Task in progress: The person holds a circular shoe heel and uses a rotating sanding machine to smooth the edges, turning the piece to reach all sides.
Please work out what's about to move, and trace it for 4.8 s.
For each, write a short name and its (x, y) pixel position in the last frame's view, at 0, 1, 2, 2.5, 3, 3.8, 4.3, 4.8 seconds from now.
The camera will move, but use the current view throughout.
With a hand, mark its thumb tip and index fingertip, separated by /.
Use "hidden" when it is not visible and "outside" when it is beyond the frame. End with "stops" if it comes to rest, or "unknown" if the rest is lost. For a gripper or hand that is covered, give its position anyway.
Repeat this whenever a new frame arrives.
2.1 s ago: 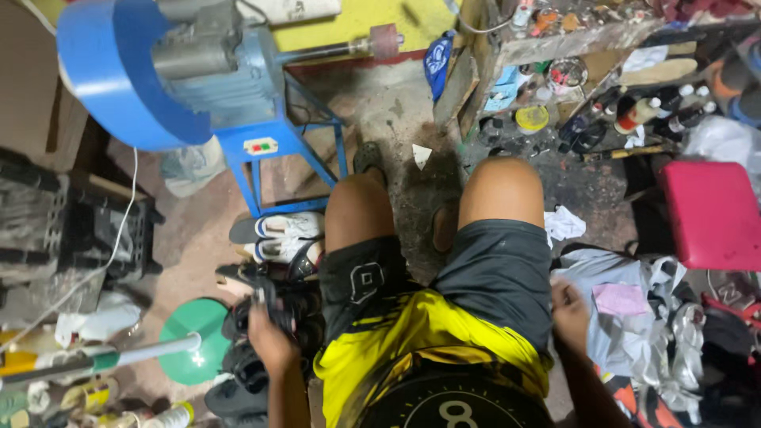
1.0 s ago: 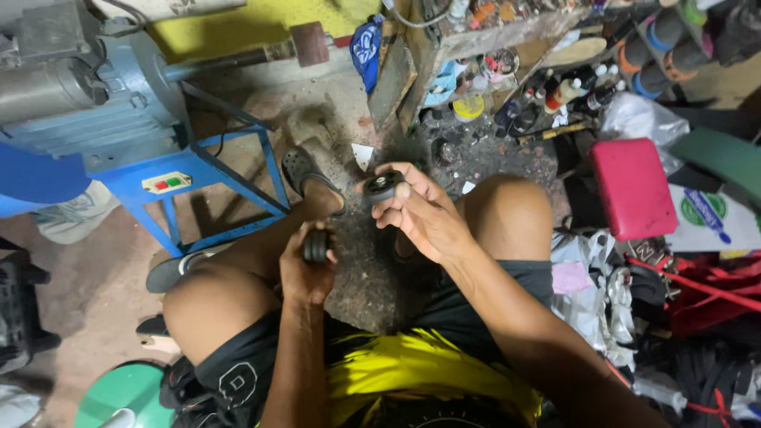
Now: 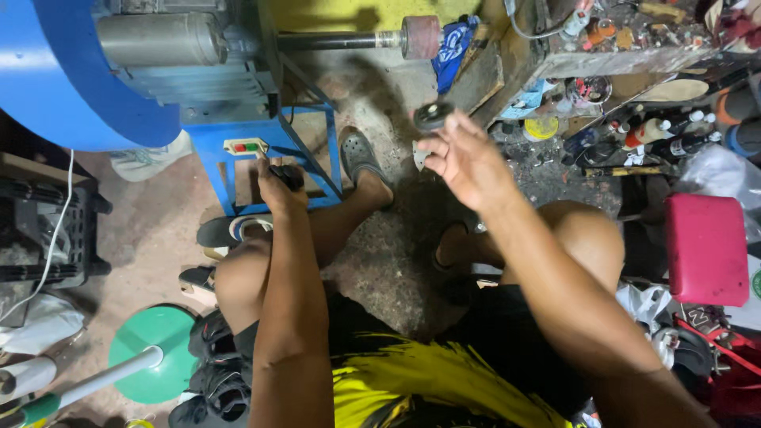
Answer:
black round heel disc: (433, 115) (411, 114) (427, 110) (418, 97) stops
stack of black round heel discs: (287, 177) (366, 174) (400, 136) (411, 150) (416, 151) (421, 147) stops
left hand: (256, 155)/(267, 156) (390, 169)/(372, 148) (425, 126)/(409, 111) (413, 114)/(397, 100) (414, 110)/(396, 101) (418, 106)/(407, 96) (414, 108)/(399, 100) (416, 105)/(400, 97)
right hand: (448, 118)/(431, 101) (430, 127)/(411, 112) (436, 118)/(431, 110) (425, 107)/(422, 104) (429, 104)/(422, 101) stops

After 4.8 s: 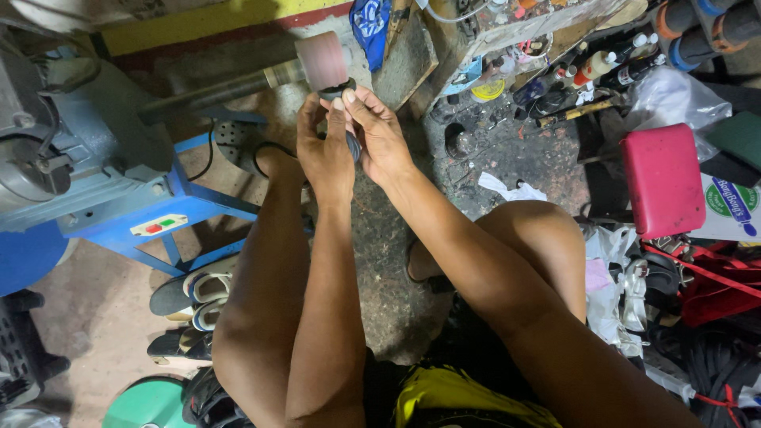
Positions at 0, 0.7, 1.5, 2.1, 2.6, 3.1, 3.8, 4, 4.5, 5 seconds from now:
black round heel disc: (337, 89) (336, 90) (335, 89) (348, 102) (345, 104) (334, 98) (335, 90) stops
stack of black round heel discs: (352, 145) (351, 145) (351, 145) (326, 147) (331, 140) (324, 131) (323, 125) stops
left hand: (337, 106)/(319, 96) (337, 107)/(323, 96) (336, 105)/(326, 93) (348, 120)/(314, 110) (354, 117)/(326, 107) (345, 108)/(317, 99) (343, 100)/(316, 96) stops
right hand: (352, 96)/(341, 91) (349, 95)/(339, 91) (350, 95)/(338, 89) (372, 98)/(348, 102) (370, 96)/(357, 104) (357, 100)/(341, 106) (356, 89)/(334, 94) (358, 90)/(333, 92) (357, 89)/(332, 95) (359, 90)/(338, 96)

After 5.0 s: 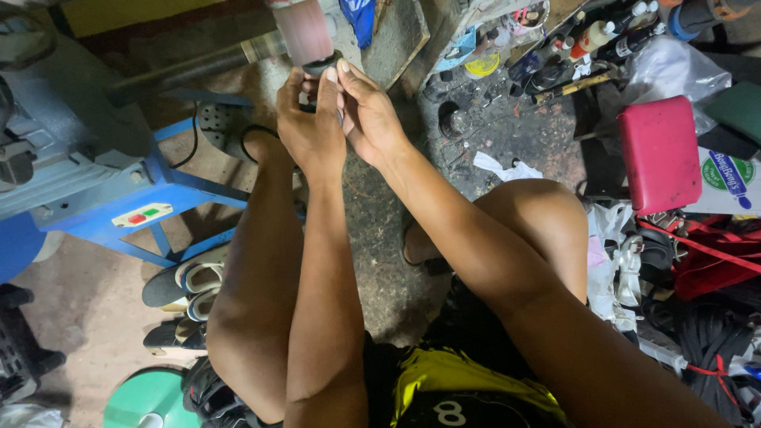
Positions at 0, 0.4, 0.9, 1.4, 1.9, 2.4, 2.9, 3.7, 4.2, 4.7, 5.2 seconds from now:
black round heel disc: (321, 64) (325, 68) (325, 64) (323, 64) (324, 64) (324, 59) (324, 63) (347, 88) (355, 96) (350, 89) (342, 86)
stack of black round heel discs: (309, 105) (312, 112) (340, 119) (340, 121) (341, 120) (341, 116) (341, 122) (310, 114) (319, 117) (336, 130) (318, 116)
left hand: (328, 74)/(302, 69) (332, 80)/(310, 70) (330, 76)/(311, 69) (330, 77)/(308, 66) (328, 78)/(314, 66) (328, 71)/(306, 64) (329, 77)/(316, 65) (323, 99)/(318, 84) (341, 102)/(333, 94) (315, 98)/(321, 100) (338, 102)/(317, 89)
right hand: (347, 66)/(325, 73) (347, 70)/(323, 72) (346, 65)/(325, 68) (345, 68)/(326, 70) (345, 68)/(325, 68) (344, 64)/(327, 59) (344, 70)/(327, 66) (371, 78)/(346, 83) (373, 78)/(348, 92) (371, 71)/(346, 92) (365, 71)/(351, 89)

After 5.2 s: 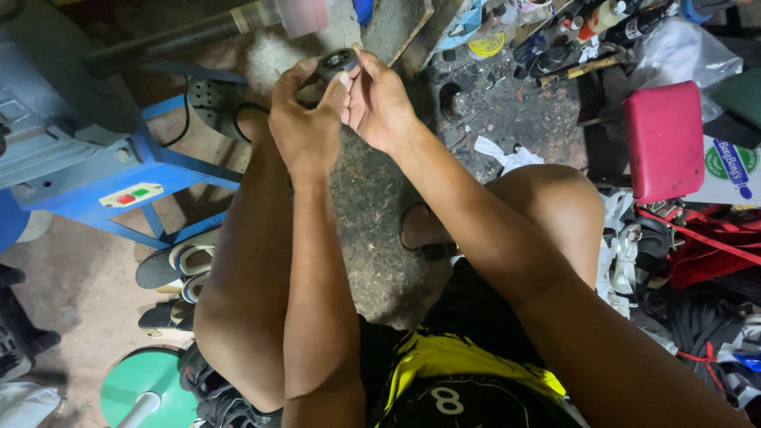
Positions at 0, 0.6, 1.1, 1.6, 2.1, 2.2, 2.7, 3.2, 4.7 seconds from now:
black round heel disc: (337, 63) (321, 55) (319, 47) (319, 38) (317, 37) (317, 37) (320, 44) (319, 38) (349, 79)
stack of black round heel discs: (310, 95) (301, 98) (298, 89) (300, 85) (299, 83) (300, 84) (302, 91) (300, 85) (321, 106)
left hand: (332, 80)/(309, 66) (331, 69)/(295, 60) (325, 60)/(296, 57) (325, 54)/(297, 51) (323, 51)/(297, 48) (322, 50)/(296, 48) (324, 59)/(296, 50) (323, 52)/(295, 46) (340, 92)/(334, 91)
right hand: (361, 48)/(346, 67) (349, 52)/(331, 50) (343, 49)/(335, 57) (341, 47)/(329, 46) (342, 44)/(326, 41) (341, 42)/(325, 41) (342, 50)/(329, 49) (342, 46)/(329, 44) (367, 68)/(348, 78)

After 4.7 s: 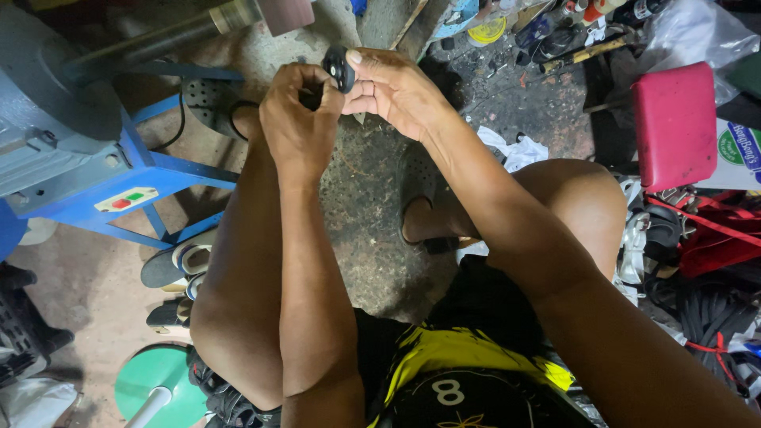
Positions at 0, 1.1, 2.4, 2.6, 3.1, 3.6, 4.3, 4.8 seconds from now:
black round heel disc: (339, 69) (370, 43) (346, 58) (342, 64) (346, 59) (348, 69) (366, 141) hidden
stack of black round heel discs: (310, 97) (306, 96) (336, 130) (333, 127) (326, 127) (310, 103) (314, 114) (320, 116)
left hand: (329, 82)/(323, 82) (333, 77)/(324, 53) (332, 86)/(330, 57) (324, 77)/(324, 60) (323, 68)/(324, 65) (335, 86)/(327, 80) (287, 90)/(302, 86) (306, 85)/(312, 84)
right hand: (356, 57)/(339, 67) (394, 18)/(356, 51) (352, 87)/(346, 37) (344, 100)/(341, 29) (355, 89)/(344, 31) (352, 104)/(344, 42) (371, 143)/(355, 129) (357, 121)/(348, 84)

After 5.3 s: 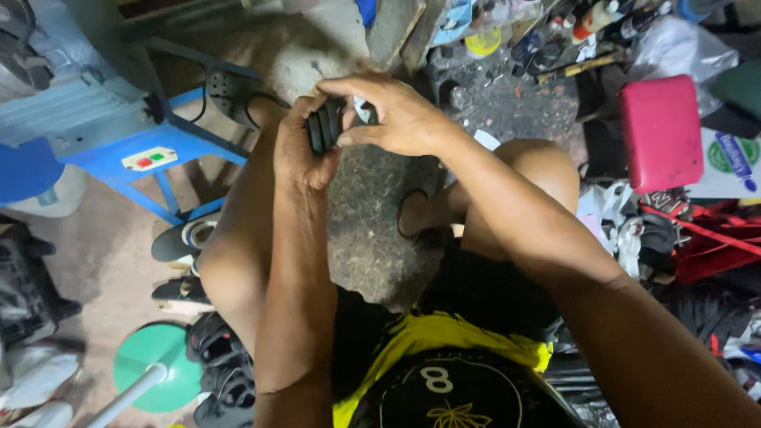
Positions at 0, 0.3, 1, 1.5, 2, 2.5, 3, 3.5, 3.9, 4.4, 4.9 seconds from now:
stack of black round heel discs: (320, 128) (268, 146) (285, 125) (312, 140) (305, 136) (331, 118) (326, 95) (327, 89) stops
black round heel disc: (333, 121) (283, 133) (320, 75) (307, 71) (304, 72) (318, 61) (312, 43) (312, 34) stops
left hand: (317, 94)/(328, 88) (265, 113)/(280, 98) (322, 108)/(289, 81) (305, 96)/(304, 93) (292, 88)/(296, 66) (313, 75)/(307, 59) (306, 55)/(303, 43) (305, 47)/(304, 36) stops
right hand: (341, 143)/(317, 85) (291, 147)/(275, 95) (348, 67)/(317, 58) (313, 92)/(304, 48) (318, 86)/(304, 64) (331, 72)/(324, 53) (322, 55)/(316, 45) (321, 41)/(315, 28) stops

